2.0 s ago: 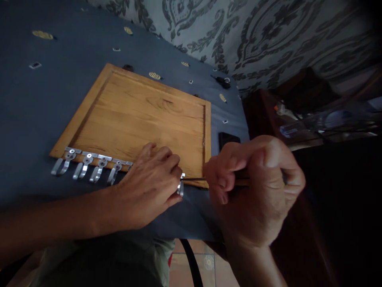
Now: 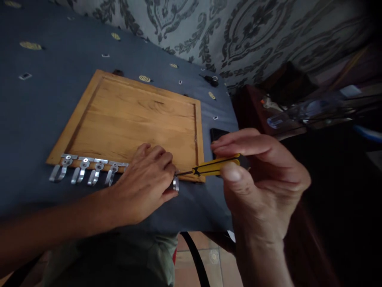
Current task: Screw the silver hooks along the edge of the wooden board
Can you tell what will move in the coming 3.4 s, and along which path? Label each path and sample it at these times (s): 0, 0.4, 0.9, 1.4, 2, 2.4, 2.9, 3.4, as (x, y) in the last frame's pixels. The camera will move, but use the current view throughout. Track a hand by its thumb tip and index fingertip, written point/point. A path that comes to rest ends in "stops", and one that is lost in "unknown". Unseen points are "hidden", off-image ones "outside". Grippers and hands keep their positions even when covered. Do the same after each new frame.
yellow and black screwdriver: (214, 167) (219, 167) (221, 174) (216, 173) (214, 173) (210, 178) stops
right hand: (216, 164)/(216, 157) (242, 161)/(225, 138) (234, 175)/(230, 146) (231, 174)/(229, 148) (230, 175)/(226, 150) (207, 182)/(219, 170) (202, 180)/(212, 168) (195, 174)/(210, 175)

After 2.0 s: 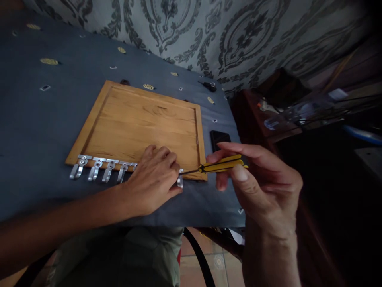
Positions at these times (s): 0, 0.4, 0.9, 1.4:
right hand: (227, 167)/(224, 147) (209, 174)/(219, 163) (205, 173)/(213, 162) (199, 168)/(212, 169)

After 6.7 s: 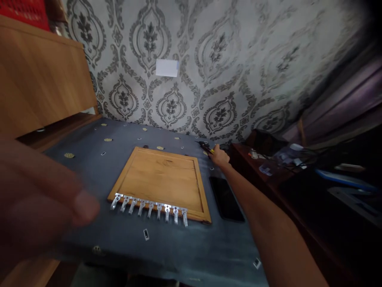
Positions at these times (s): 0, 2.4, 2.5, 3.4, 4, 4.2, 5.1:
yellow and black screwdriver: (208, 150) hidden hidden hidden (204, 190) (200, 189) (206, 199)

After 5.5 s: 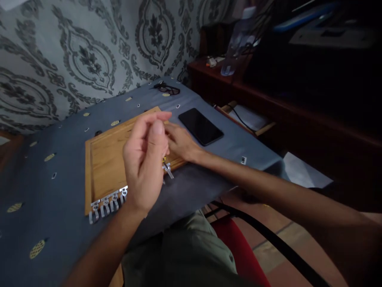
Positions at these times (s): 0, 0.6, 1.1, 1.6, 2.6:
yellow and black screwdriver: (162, 158) (167, 142) (177, 140) (176, 142) (174, 145)
left hand: (159, 114)/(173, 121) (164, 106)/(185, 114) (177, 109)/(194, 115) (174, 101)/(183, 120) (163, 108)/(180, 125)
right hand: (155, 134)/(155, 139) (160, 140)/(158, 140) (161, 139)/(158, 140) stops

